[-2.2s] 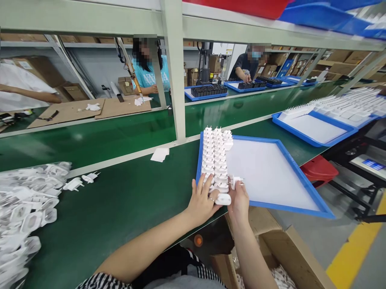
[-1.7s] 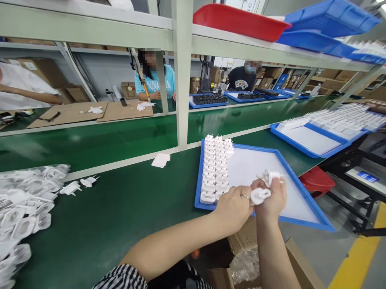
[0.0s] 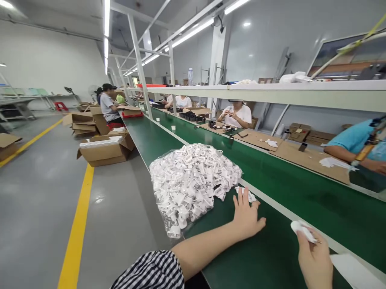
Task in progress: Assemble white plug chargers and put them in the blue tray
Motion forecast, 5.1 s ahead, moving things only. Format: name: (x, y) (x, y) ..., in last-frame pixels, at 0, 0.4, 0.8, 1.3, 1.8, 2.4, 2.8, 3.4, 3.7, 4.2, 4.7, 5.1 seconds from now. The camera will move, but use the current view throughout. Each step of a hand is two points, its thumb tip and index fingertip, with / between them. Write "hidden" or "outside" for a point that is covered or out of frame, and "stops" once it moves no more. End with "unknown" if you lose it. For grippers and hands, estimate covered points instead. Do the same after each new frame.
white pronged plug cap: (303, 232) (302, 235) (297, 234) (293, 232) (246, 237) (241, 242) (242, 247) hidden hidden hidden hidden hidden
white plug charger: hidden hidden hidden (251, 200) (237, 243) (240, 245) (241, 250) (295, 262) stops
white plug charger: hidden hidden hidden hidden hidden hidden hidden hidden hidden (259, 255) (255, 249) (271, 246)
left hand: (262, 222)/(257, 206) (260, 196)/(260, 189) (232, 155)/(230, 154) (249, 199)/(250, 193) (241, 248)/(239, 228) (238, 248)/(237, 238) (234, 257)/(232, 245) (213, 191)/(217, 190) (219, 192)/(221, 189) (255, 256)/(261, 248) (207, 207)/(203, 194) (265, 210)/(261, 196)
right hand: (300, 232)/(303, 231) (300, 231)/(301, 231) (293, 229)/(294, 231) (293, 230)/(290, 229) (249, 241)/(244, 233) (244, 249)/(241, 243) (247, 258)/(243, 255) (297, 264)/(301, 267) (301, 254)/(311, 245) (258, 246)/(254, 241) (255, 248)/(254, 243) (267, 247)/(268, 242)

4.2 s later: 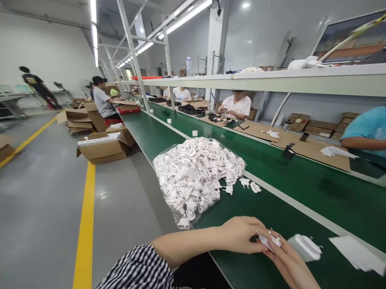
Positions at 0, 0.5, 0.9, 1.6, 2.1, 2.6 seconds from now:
white plug charger: (269, 241) (264, 235) (279, 232) (294, 256) hidden hidden
left hand: (266, 242)/(270, 235) (215, 199)/(210, 186) (272, 199)/(267, 186) (295, 245)/(298, 240) (298, 242)/(295, 236) (298, 241)/(295, 237)
right hand: (269, 233)/(263, 228) (264, 234)/(262, 229) (276, 233)/(276, 229) (296, 255)/(295, 244) unknown

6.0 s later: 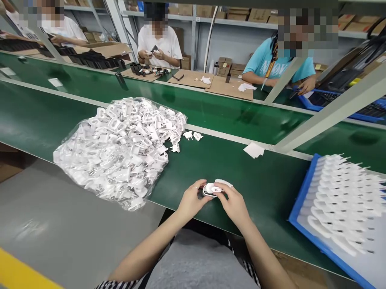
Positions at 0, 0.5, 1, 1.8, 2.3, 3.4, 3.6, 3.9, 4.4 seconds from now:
white plug charger: (208, 191) (209, 192) (212, 191) (211, 192) (212, 191) (211, 190) (225, 179) (250, 166) (251, 165)
left hand: (210, 197)/(207, 182) (210, 194)/(208, 183) (207, 198)/(207, 192) (208, 195)/(209, 184) (211, 198)/(205, 192) (207, 193)/(203, 187) (185, 164)/(185, 152) (178, 151)/(181, 148) (196, 138)/(195, 137)
right hand: (217, 190)/(213, 184) (214, 192)/(209, 186) (215, 194)/(213, 195) (216, 193)/(217, 192) (218, 192)/(216, 194) (213, 194)/(211, 190) (228, 179)/(227, 176) (252, 165)/(261, 154) (204, 192)/(201, 171)

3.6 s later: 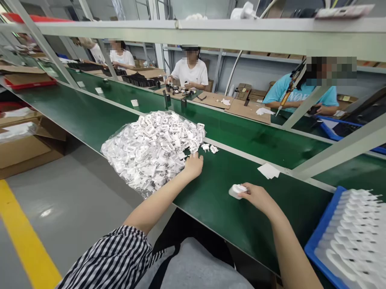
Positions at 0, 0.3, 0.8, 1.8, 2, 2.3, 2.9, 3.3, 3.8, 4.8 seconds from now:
white plug charger: (237, 191) (263, 183) stops
white pronged plug cap: hidden hidden (211, 191) (224, 199) (228, 194) (235, 194) (220, 195) (221, 195) (222, 194) hidden
white plug charger: (201, 128) (201, 128) (201, 128) (223, 148) (216, 177) (219, 195) (219, 195) (220, 195) (221, 195) (262, 189)
left hand: (200, 170)/(201, 160) (196, 159)/(198, 156) (214, 149)/(212, 148) (220, 152)/(222, 144) (214, 183)/(216, 175) (218, 203)/(217, 187) (219, 198)/(218, 190) (217, 200)/(212, 196) (218, 203)/(216, 195) (201, 155)/(201, 155)
right hand: (240, 191)/(239, 189) (265, 182)/(275, 173) (215, 200)/(214, 179) (223, 205)/(220, 191) (229, 195)/(226, 191) (229, 194)/(228, 189) (220, 198)/(220, 189) (222, 200)/(223, 201) (225, 201)/(225, 199) (256, 188)/(255, 190)

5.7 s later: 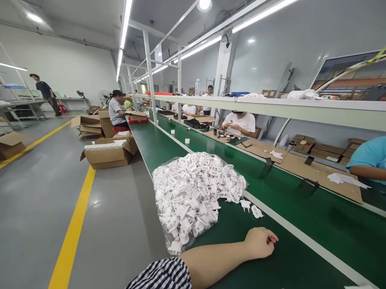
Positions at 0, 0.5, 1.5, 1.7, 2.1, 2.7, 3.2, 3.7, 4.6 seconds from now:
white pronged plug cap: (264, 259) outside outside outside outside outside outside outside outside
white plug charger: hidden hidden (293, 202) (293, 202) (293, 202) (293, 202) (298, 203) outside outside
left hand: (273, 237)/(278, 237) (276, 250)/(280, 249) (281, 253)/(278, 250) (281, 253)/(278, 251) (280, 255)/(281, 255) (271, 210)/(271, 202) (287, 205)/(286, 197) (282, 286)/(288, 277) outside

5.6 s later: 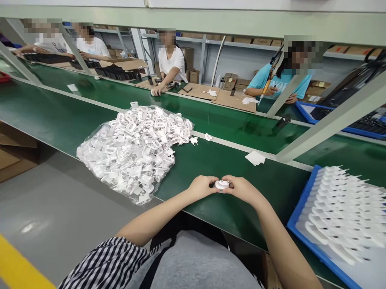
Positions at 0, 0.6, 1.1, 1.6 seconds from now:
white plug charger: (221, 185) (223, 186) (253, 180) (253, 179)
left hand: (222, 191)/(220, 187) (216, 190)/(216, 183) (182, 141)/(183, 142) (185, 145)/(187, 146)
right hand: (224, 191)/(223, 185) (227, 190)/(225, 186) (257, 180)/(263, 170) (219, 178)/(218, 170)

